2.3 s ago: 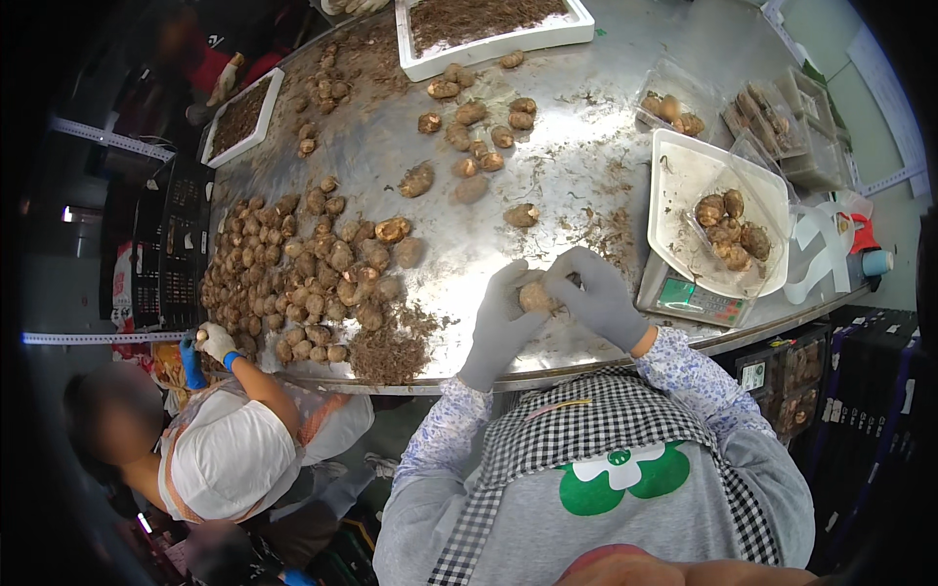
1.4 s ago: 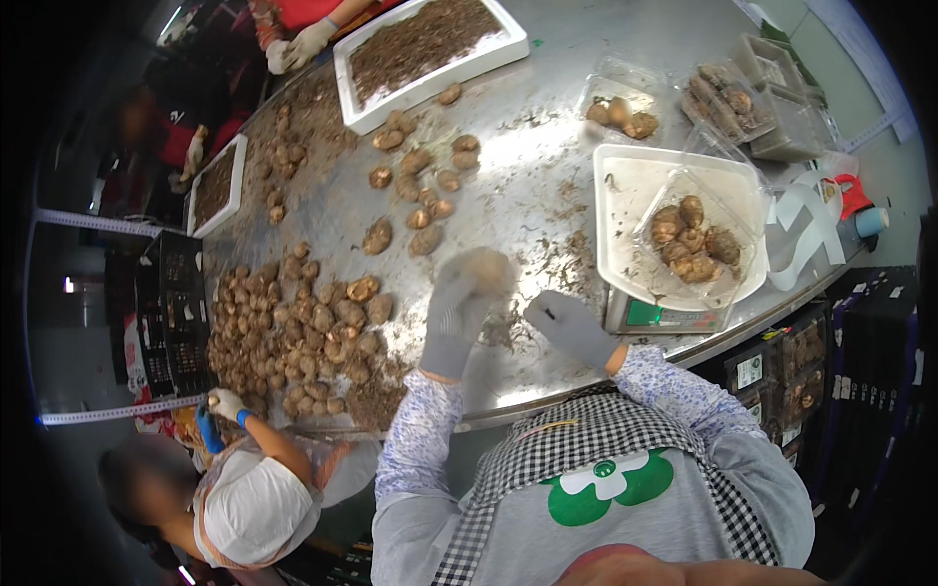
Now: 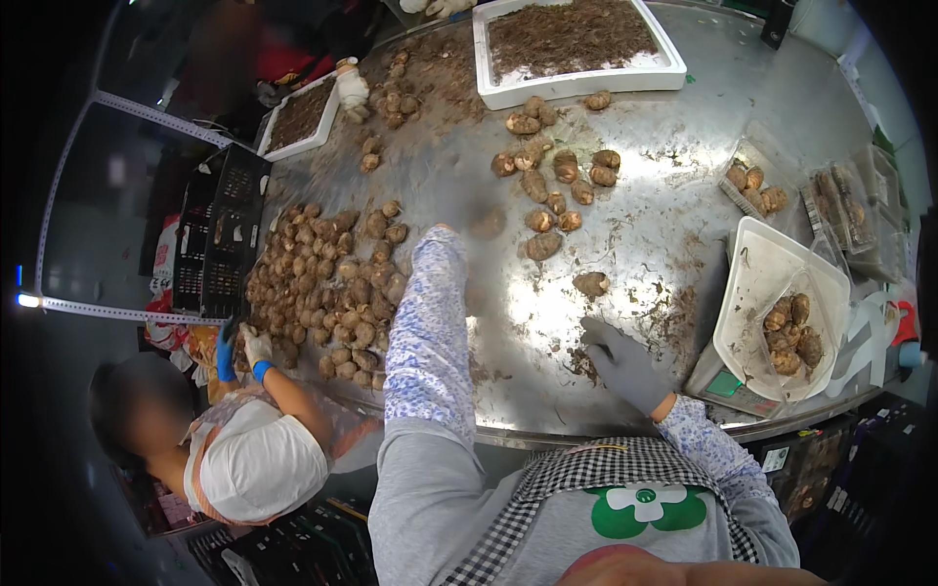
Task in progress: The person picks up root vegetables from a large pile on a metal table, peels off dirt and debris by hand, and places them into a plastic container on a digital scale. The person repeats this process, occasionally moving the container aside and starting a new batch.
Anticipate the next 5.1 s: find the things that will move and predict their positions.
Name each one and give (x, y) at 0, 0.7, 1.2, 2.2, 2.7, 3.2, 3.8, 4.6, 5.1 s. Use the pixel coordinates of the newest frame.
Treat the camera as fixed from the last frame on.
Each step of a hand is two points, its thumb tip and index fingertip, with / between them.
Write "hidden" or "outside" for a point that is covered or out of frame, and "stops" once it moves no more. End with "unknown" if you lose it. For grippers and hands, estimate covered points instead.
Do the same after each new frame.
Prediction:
large oval taro: hidden hidden hidden (564, 290) (595, 272) (593, 341) (595, 391) (602, 408) (599, 414)
dark round taro: hidden hidden (602, 222) (677, 289) stops
left hand: (469, 173)/(449, 159) (541, 129)/(530, 107) (601, 189)/(607, 167) (593, 244)/(579, 209) (577, 259)/(602, 250) (583, 345)/(598, 321) (570, 377)/(609, 381) (571, 392)/(609, 390) (572, 396)/(613, 400)
right hand: (592, 348)/(586, 323) (587, 343)/(579, 332) (612, 254)/(610, 239) (575, 357)/(568, 346) (633, 322)/(625, 312) (614, 361)/(622, 368) (632, 375)/(636, 375) (614, 424)/(628, 418) (617, 421)/(620, 409)

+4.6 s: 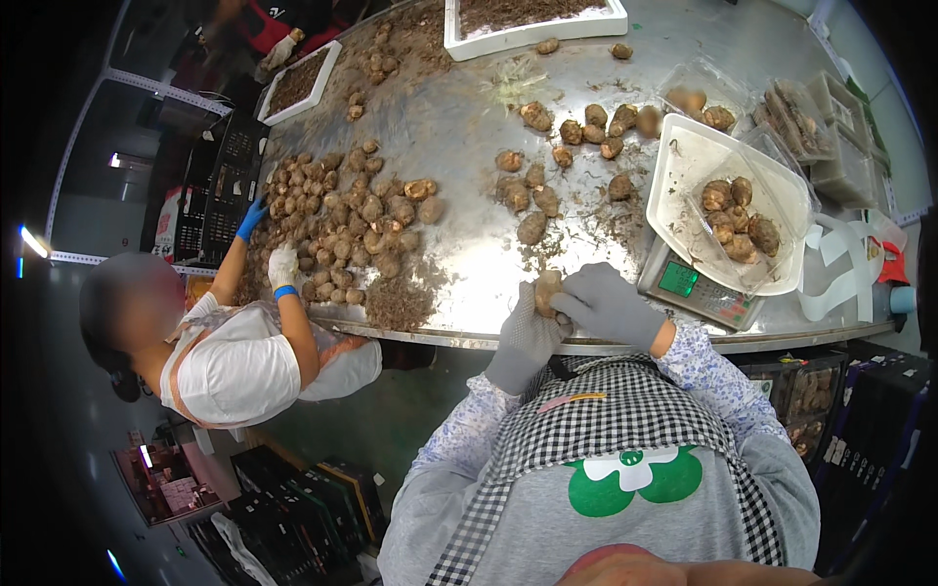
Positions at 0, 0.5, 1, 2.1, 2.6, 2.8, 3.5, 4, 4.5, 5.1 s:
large oval taro: (548, 293) (547, 301) (542, 304) (556, 302) (552, 297) (544, 296) (540, 294) (547, 288) (547, 273) (678, 79)
left hand: (519, 278)/(557, 280) (521, 284)/(564, 292) (514, 283)/(561, 282) (542, 292)/(565, 273) (546, 290)/(554, 281) (540, 289)/(552, 278) (521, 277)/(544, 294) (532, 276)/(553, 285) (532, 262)/(556, 263) (687, 84)/(675, 68)
right hand: (558, 303)/(576, 304) (563, 303)/(567, 294) (562, 296)/(573, 296) (568, 289)/(571, 284) (571, 282)/(568, 277) (565, 293)/(561, 285) (573, 303)/(568, 292) (564, 303)/(571, 300) (569, 300)/(563, 290) (573, 294)/(575, 293)

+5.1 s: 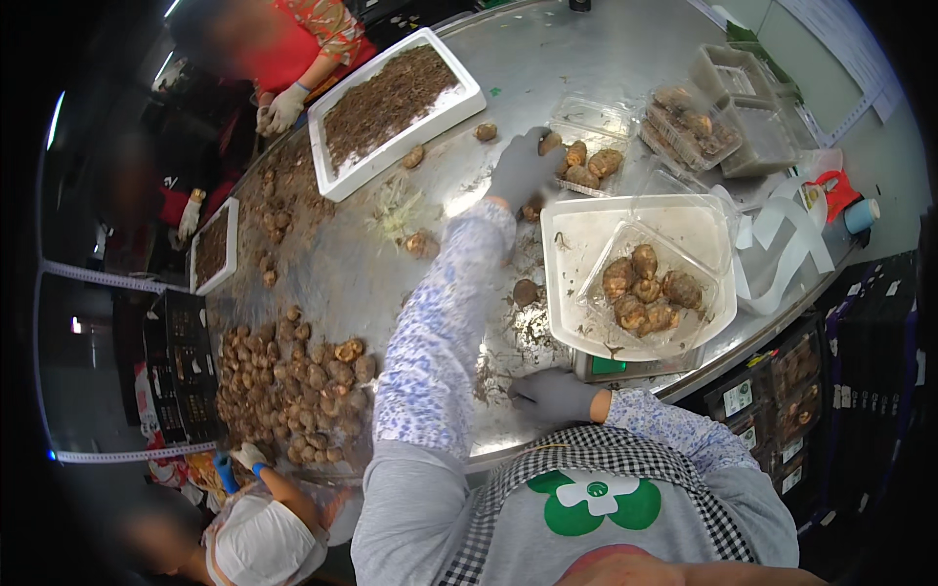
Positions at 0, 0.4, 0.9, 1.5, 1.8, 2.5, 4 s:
plump brown taro: (461, 250) (461, 250) (475, 287) (494, 334) (492, 397) (482, 399) hidden
small taro with pale tip: (461, 280) (461, 280) (472, 315) (486, 360) (488, 423) (495, 417) hidden
left hand: (559, 151)/(543, 132) (427, 197)/(423, 194) (478, 259)/(472, 252) (475, 307)/(504, 310) (482, 384)/(499, 366) (479, 397)/(495, 396) (500, 276)/(498, 261)
right hand: (517, 403)/(521, 397) (507, 412)/(515, 407) (508, 405)/(500, 399) (516, 364)/(520, 325) (506, 384)/(509, 376) (519, 403)/(524, 397) (539, 414)/(526, 401)

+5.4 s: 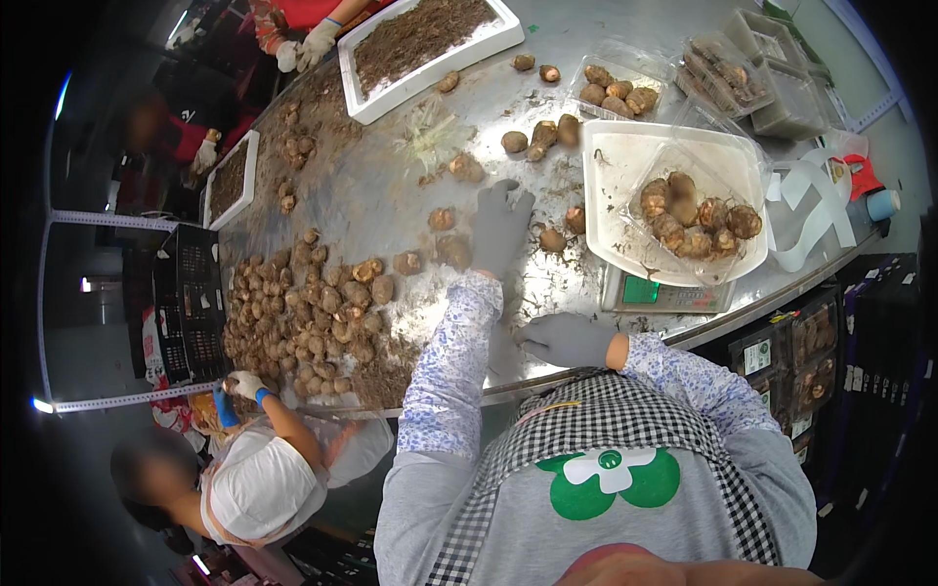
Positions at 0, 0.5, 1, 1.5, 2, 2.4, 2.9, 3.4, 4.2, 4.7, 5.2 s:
oblong hairy taro: (483, 283) (483, 283) (483, 283) (483, 283) (483, 283) (483, 283) (483, 283) (483, 283) (482, 280) (523, 309) (528, 321)
round taro with white cut: (551, 239) (557, 256) (564, 279) hidden hidden hidden hidden hidden hidden hidden hidden
stout reddish-brown taro: hidden hidden (551, 309) (579, 256) (555, 293) (549, 306) (539, 319) (584, 289) hidden hidden hidden
left hand: (531, 201)/(516, 189) (563, 292)/(554, 272) (537, 249)/(587, 258) (562, 226)/(594, 222) (493, 289)/(527, 265) (551, 330)/(537, 288) (546, 338)/(527, 301) (595, 318)/(572, 266) (488, 288)/(469, 270) (523, 321)/(518, 298) (511, 322)/(534, 311)
right hand: (529, 348)/(526, 343) (549, 353)/(543, 346) (552, 361)/(546, 355) (574, 324)/(568, 319) (564, 296)/(560, 295) (567, 308)/(554, 318) (551, 330)/(559, 327) (556, 326)/(557, 318) (545, 295)/(545, 309) (538, 317)/(550, 326) (541, 330)/(542, 323)

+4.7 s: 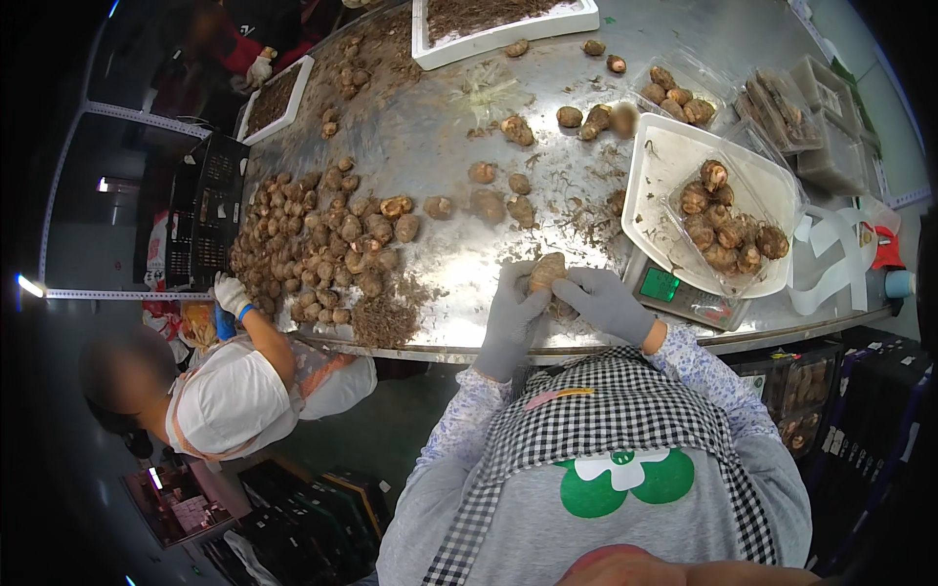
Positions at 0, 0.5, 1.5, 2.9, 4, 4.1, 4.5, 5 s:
oblong hairy taro: (547, 272) (549, 284) (707, 205) stops
rough brown taro: (522, 211) (522, 211) (522, 211) (522, 211) (549, 265) (550, 267) (560, 270) hidden
long hairy taro: (488, 205) (488, 205) (492, 203) (555, 243) (583, 249) (583, 249) (583, 249) (563, 258)
left hand: (543, 283)/(542, 262) (532, 281)/(556, 277) (504, 219)/(491, 194) (562, 247)/(559, 232) (534, 268)/(551, 252) (526, 270)/(552, 255) (540, 280)/(559, 259) (693, 192)/(683, 155)
right hand: (558, 285)/(566, 298) (558, 298)/(560, 292) (553, 314)/(545, 307) (566, 267)/(571, 284) (565, 282)/(572, 290) (576, 272)/(585, 278) (562, 299)/(576, 299) (574, 327)/(566, 303)

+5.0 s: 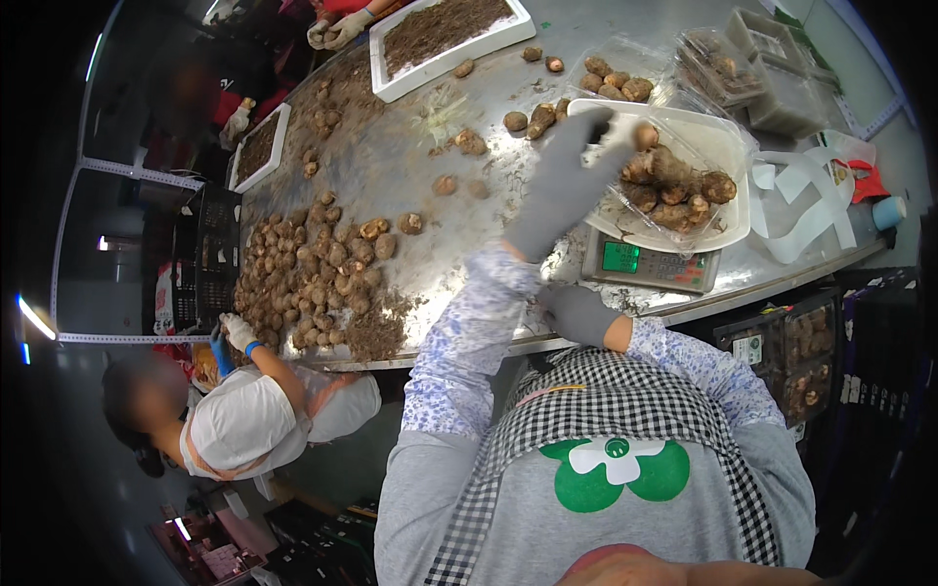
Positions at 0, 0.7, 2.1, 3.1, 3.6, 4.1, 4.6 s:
long hairy taro: (522, 248) (494, 264) (421, 272) (394, 309) (427, 308) (381, 325) (369, 348)
left hand: (614, 155)/(601, 125) (484, 256)/(500, 244) (410, 278)/(425, 261) (387, 315)/(405, 295) (413, 310)/(437, 291) (383, 333)/(383, 317) (367, 351)/(376, 334)
right hand: (550, 315)/(540, 294) (519, 271)/(531, 263) (554, 192)/(563, 164) (436, 287)/(433, 273) (442, 321)/(463, 318) (392, 325)/(411, 327) (373, 336)/(390, 334)

